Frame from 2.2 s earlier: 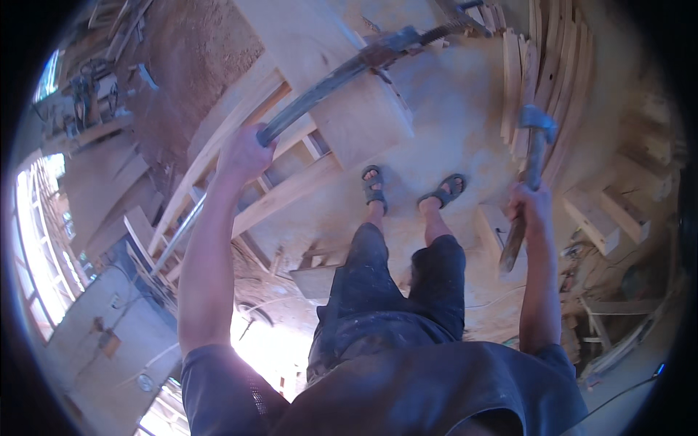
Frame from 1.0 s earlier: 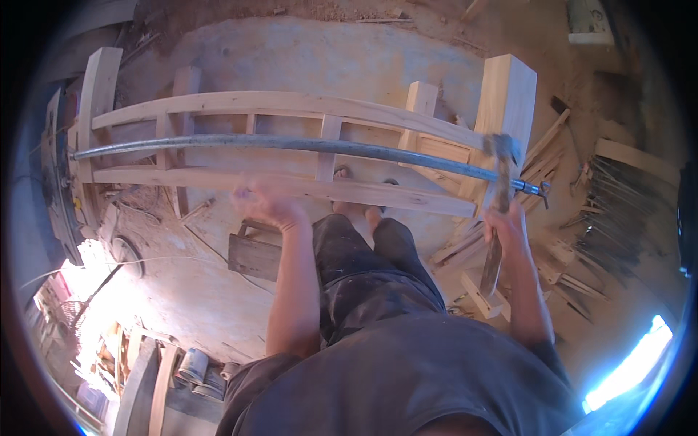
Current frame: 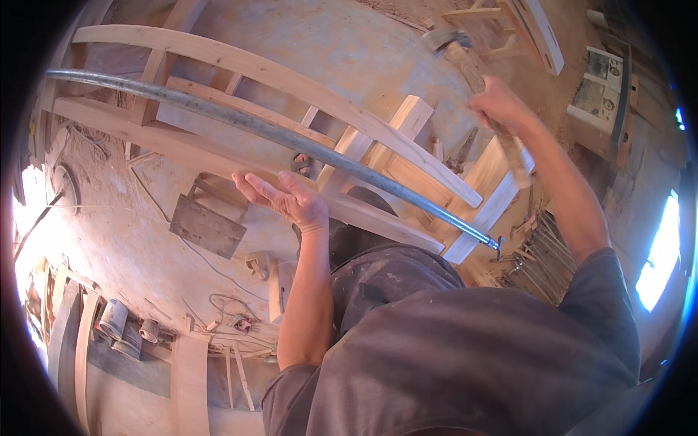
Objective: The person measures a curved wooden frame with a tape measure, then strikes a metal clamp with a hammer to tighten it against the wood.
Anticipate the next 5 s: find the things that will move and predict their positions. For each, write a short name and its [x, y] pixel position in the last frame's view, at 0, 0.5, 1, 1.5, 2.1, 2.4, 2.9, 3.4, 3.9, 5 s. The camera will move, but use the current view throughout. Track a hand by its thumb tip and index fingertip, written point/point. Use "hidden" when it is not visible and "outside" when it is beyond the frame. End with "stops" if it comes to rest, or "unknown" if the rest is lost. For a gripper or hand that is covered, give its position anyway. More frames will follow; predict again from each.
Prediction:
wooden-handled hatchet hammer: [480, 93] [439, 118] [430, 134] [389, 5] outside [231, 30] outside [340, 36] [258, 32] [61, 141]
left hand: [283, 175]/[242, 172] [237, 143]/[191, 167] [199, 129]/[170, 157] [120, 75]/[87, 122] [119, 81]/[88, 118] [118, 77]/[88, 115] [119, 78]/[88, 114] [118, 78]/[88, 114] [124, 75]/[94, 107] [74, 125]/[79, 123]
right hand: [465, 115]/[463, 103] [438, 143]/[435, 131] [434, 157]/[427, 142] [384, 27]/[393, 23] outside [249, 17]/[266, 13] [342, 7]/[344, 8] [340, 65]/[342, 63] [253, 60]/[266, 49] [67, 172]/[74, 142]

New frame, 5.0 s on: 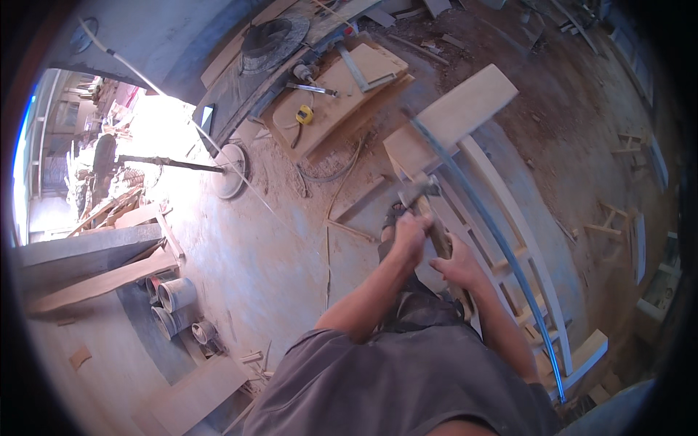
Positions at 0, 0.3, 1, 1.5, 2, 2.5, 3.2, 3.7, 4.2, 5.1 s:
wooden-handled hatchet hammer: [433, 227] [368, 137] [342, 100] [342, 100] [342, 100] hidden hidden hidden hidden hidden
yellow tape measure: [304, 114] [304, 114] [313, 173] [420, 243] [434, 185] [444, 177] [447, 178] [487, 262] [510, 287] [517, 293]
left hand: [430, 217]/[431, 218] [322, 131]/[317, 123] [323, 179]/[311, 161] [420, 244]/[421, 227] [433, 187]/[440, 186] [412, 161]/[419, 159] [413, 157]/[417, 157] [477, 255]/[479, 254] [486, 266]/[489, 261] [490, 264]/[485, 263]
right hand: [436, 262]/[443, 241] [364, 161]/[372, 156] [340, 175]/[341, 177] [421, 256]/[425, 240] [514, 352]/[514, 348] [516, 323]/[514, 319] [516, 323]/[513, 321] [530, 386]/[526, 385] [532, 373]/[530, 370] [534, 372]/[532, 368]

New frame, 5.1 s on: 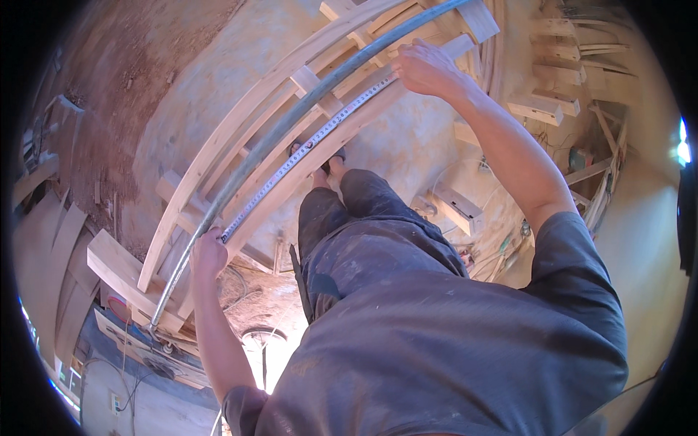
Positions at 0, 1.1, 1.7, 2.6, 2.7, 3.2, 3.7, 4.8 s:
yellow tape measure: [218, 239] [345, 109] [391, 115] [304, 147] [305, 146] [305, 144] [306, 140] [349, 267]
left hand: [216, 242]/[222, 235] [342, 117]/[339, 114] [402, 114]/[383, 102] [312, 139]/[303, 149] [313, 138]/[304, 149] [313, 136]/[306, 145] [313, 134]/[306, 145] [338, 261]/[349, 260]
right hand: [407, 69]/[400, 72] [514, 39]/[508, 40] [393, 105]/[385, 104] [417, 49]/[423, 54] [418, 49]/[423, 53] [419, 48]/[424, 51] [419, 47]/[422, 50] [389, 160]/[392, 162]

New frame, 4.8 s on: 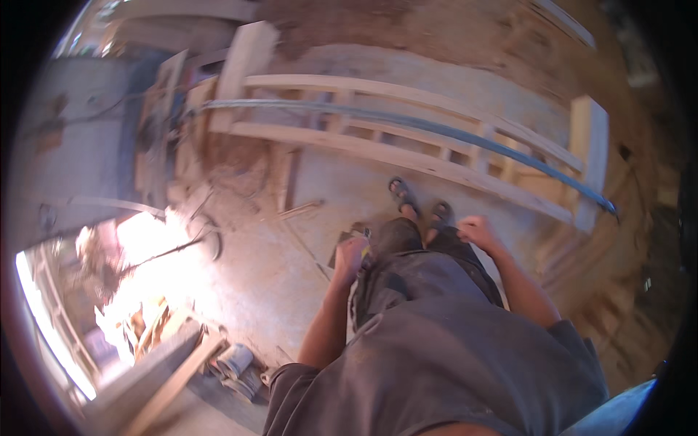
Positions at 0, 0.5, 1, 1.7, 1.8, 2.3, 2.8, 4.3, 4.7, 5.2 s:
wooden-handled hatchet hammer: hidden [188, 130] [188, 130] [304, 211] [342, 222] [365, 173] [379, 176] [426, 218] [443, 155] [390, 109]
yellow tape measure: [363, 251] hidden hidden [276, 228] [309, 227] [310, 87] [307, 85] [296, 86] [304, 91] [306, 86]
left hand: [365, 238]/[368, 248] [251, 206]/[253, 205] [204, 158]/[201, 160] [285, 231]/[287, 232] [316, 227]/[315, 223] [322, 84]/[315, 68] [321, 85]/[314, 69] [308, 84]/[301, 69] stops
right hand: [461, 229]/[460, 232] [415, 211]/[412, 213] [307, 221]/[311, 218] [285, 228]/[289, 230] [326, 226]/[326, 227] [345, 177]/[350, 178] [351, 171]/[355, 168] [410, 247]/[417, 252] [452, 221]/[463, 195] [462, 172]/[434, 147]

